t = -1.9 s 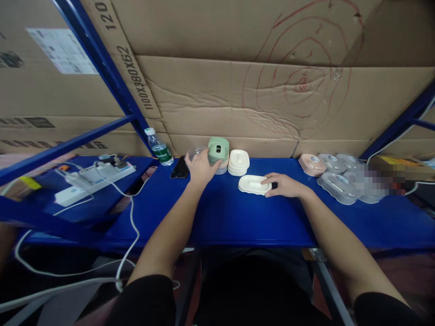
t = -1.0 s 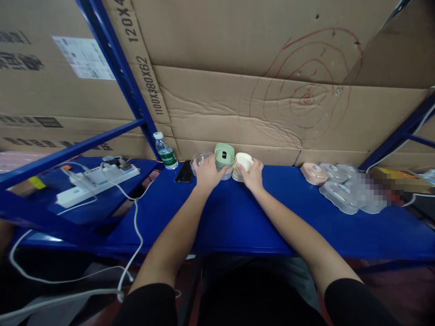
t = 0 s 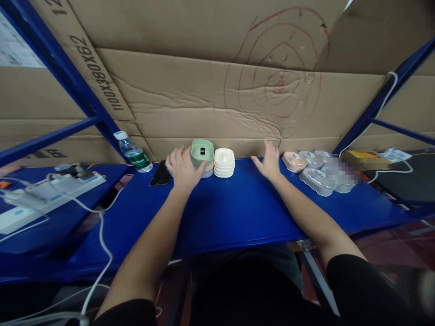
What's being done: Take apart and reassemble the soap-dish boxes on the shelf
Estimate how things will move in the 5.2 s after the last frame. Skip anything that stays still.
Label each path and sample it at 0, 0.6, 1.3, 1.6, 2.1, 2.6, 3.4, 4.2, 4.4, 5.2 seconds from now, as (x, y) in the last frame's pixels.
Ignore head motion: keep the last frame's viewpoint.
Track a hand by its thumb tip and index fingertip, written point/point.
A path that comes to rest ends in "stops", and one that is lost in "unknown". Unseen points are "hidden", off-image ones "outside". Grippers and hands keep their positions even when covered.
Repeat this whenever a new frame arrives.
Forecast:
clear soap-dish lid: (294, 158) (268, 163) (251, 165) (252, 181) (190, 138) (179, 160) stops
pink soap-dish shell: (294, 163) (267, 167) (248, 183) (248, 183) (248, 183) (248, 183) (246, 180) (243, 172) (249, 172) (199, 144)
left hand: (206, 160)/(191, 147) (224, 170)/(216, 156) (230, 177)/(238, 169) (234, 185)/(242, 182) (192, 154)/(189, 155) (172, 164)/(174, 158) (169, 158)/(142, 139) (241, 193)/(237, 163) (234, 182)/(240, 169) (203, 158)/(191, 148)
right hand: (253, 156)/(264, 140) (262, 169)/(270, 154) (261, 170)/(246, 164) (265, 168)/(243, 176) (265, 157)/(247, 165) (254, 161)/(251, 162) (250, 191)/(243, 174) (251, 177)/(249, 173) (256, 161)/(252, 171) (257, 188)/(248, 187)

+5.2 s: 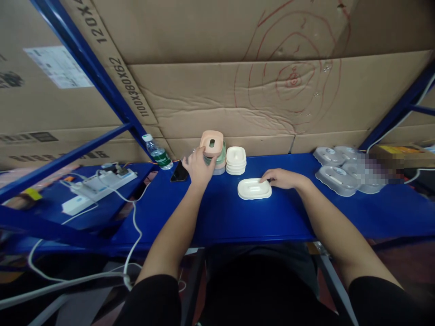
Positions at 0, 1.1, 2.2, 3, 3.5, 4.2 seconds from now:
cream soap-dish tray: (254, 189) (257, 172) (233, 151) stops
clear soap-dish lid: (336, 177) (336, 177) (336, 177) (307, 173) (262, 174) (261, 169)
grey soap-dish shell: (336, 182) (336, 182) (336, 182) (308, 177) (263, 182) (262, 183)
left hand: (215, 156)/(205, 147) (218, 158)/(211, 153) (218, 157)/(208, 148) (247, 178)/(246, 165) (250, 186)/(251, 169) (252, 188)/(252, 180)
right hand: (269, 185)/(260, 184) (272, 177)/(272, 176) (242, 162)/(238, 156) (269, 176)/(275, 153) (265, 190)/(260, 163) (272, 156)/(270, 160)

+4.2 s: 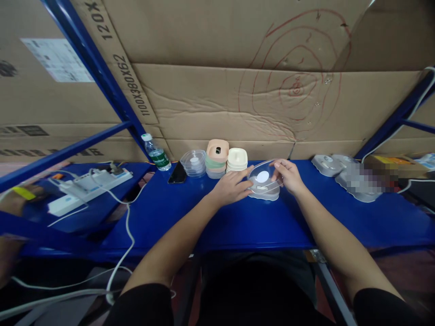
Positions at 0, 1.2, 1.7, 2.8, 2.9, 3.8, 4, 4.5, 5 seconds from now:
clear soap-dish lid: (264, 175) (193, 158) (196, 158) (192, 158) stops
grey soap-dish shell: (264, 190) (264, 190) (261, 186) (262, 183) (261, 182) (250, 163) (218, 142) (218, 146) (219, 146)
cream soap-dish tray: hidden hidden hidden (262, 197) (262, 197) (262, 197) (262, 197) (258, 190) (257, 183)
left hand: (253, 193)/(253, 186) (193, 159)/(185, 155) (197, 156)/(188, 149) (253, 203)/(257, 176) (253, 202)/(256, 173) (248, 185)/(237, 173) (226, 157)/(212, 151) (223, 158)/(211, 144) (226, 159)/(210, 143)
right hand: (274, 162)/(271, 166) (270, 172)/(269, 166) (262, 198)/(258, 173) (262, 185)/(258, 175) (263, 179)/(259, 173) (278, 156)/(263, 168) (262, 181)/(260, 174) (263, 198)/(261, 187) (265, 194)/(264, 192)

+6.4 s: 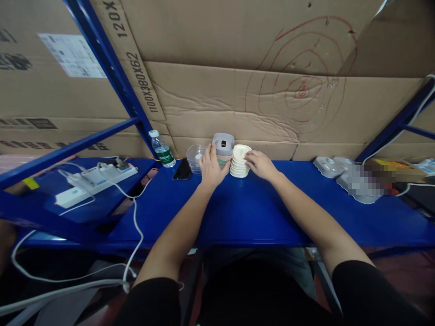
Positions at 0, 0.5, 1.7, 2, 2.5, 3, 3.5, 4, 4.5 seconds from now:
clear soap-dish lid: (328, 165) (328, 165) (276, 176) (268, 183) (273, 172) (273, 174) (198, 144) (203, 154) (208, 155)
grey soap-dish shell: (328, 168) (328, 168) (275, 181) (266, 190) (265, 193) (265, 193) (265, 193) (264, 192) (267, 186)
left hand: (231, 162)/(215, 144) (230, 162)/(213, 144) (251, 182)/(247, 162) (260, 197)/(256, 168) (257, 196)/(259, 170) (257, 192)/(252, 182) (200, 151)/(191, 146) (201, 152)/(193, 146) (265, 198)/(264, 177)
right hand: (246, 163)/(242, 161) (274, 168)/(276, 157) (276, 189)/(271, 172) (271, 202)/(260, 183) (275, 180)/(267, 170) (295, 160)/(272, 168) (271, 178)/(268, 173) (271, 209)/(259, 182) (266, 200)/(260, 178)

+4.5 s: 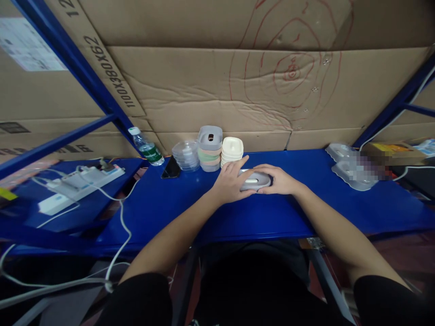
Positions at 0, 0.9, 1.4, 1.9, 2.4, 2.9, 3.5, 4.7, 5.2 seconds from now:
clear soap-dish lid: (186, 151) (186, 151) (186, 151) (186, 151) (186, 151) (186, 151) (176, 153) (181, 152) (181, 153)
grey soap-dish shell: (255, 180) (267, 169) (198, 127) (203, 122) (210, 134) stops
cream soap-dish tray: hidden (251, 190) (251, 190) (251, 190) (251, 190) (255, 175) (239, 139) (231, 145) (233, 144)
grey soap-dish shell: (355, 177) (355, 177) (355, 177) (355, 177) (355, 177) (355, 177) (355, 177) (355, 177) (364, 179)
left hand: (256, 192)/(255, 170) (248, 184)/(257, 175) (212, 154)/(206, 151) (208, 143)/(201, 139) (216, 146)/(203, 131) (218, 155)/(201, 138) (189, 145)/(172, 135) (181, 147)/(172, 145) (214, 155)/(200, 138)
right hand: (258, 194)/(250, 172) (292, 150)/(272, 158) (264, 168)/(259, 160) (256, 181)/(252, 170) (268, 206)/(253, 184) (266, 185)/(267, 179) (236, 148)/(243, 147) (228, 157)/(236, 138) (320, 151)/(332, 142)

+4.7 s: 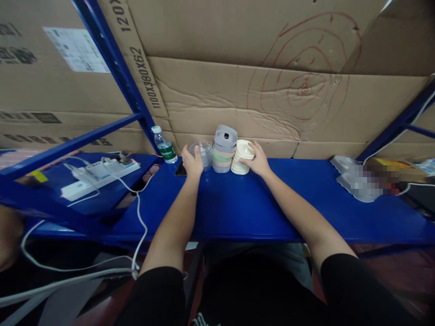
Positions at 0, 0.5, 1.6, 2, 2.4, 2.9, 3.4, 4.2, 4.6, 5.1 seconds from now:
clear soap-dish lid: (201, 151) (214, 150) (214, 150) (214, 150) (214, 150) (214, 150) hidden hidden hidden hidden
clear soap-dish lid: (360, 182) (367, 184) (274, 182) (277, 174) (268, 170) (193, 125) (201, 148) (204, 150) stops
grey soap-dish shell: (360, 187) (369, 190) (272, 189) (274, 189) (274, 189) (274, 189) (273, 189) (266, 191) (264, 194) (265, 185)
left hand: (197, 147)/(188, 145) (229, 157)/(218, 141) (264, 197)/(264, 175) (260, 183)/(263, 167) (257, 185)/(254, 174) (200, 143)/(192, 146) (203, 150)/(189, 141) (241, 169)/(237, 159) (263, 205)/(272, 185) (260, 197)/(269, 176)
right hand: (239, 160)/(248, 144) (326, 162)/(338, 154) (276, 197)/(273, 174) (282, 177)/(280, 169) (277, 163)/(277, 168) (274, 171)/(274, 162) (268, 177)/(267, 168) (268, 204)/(259, 179) (266, 208)/(254, 187) (266, 196)/(261, 176)

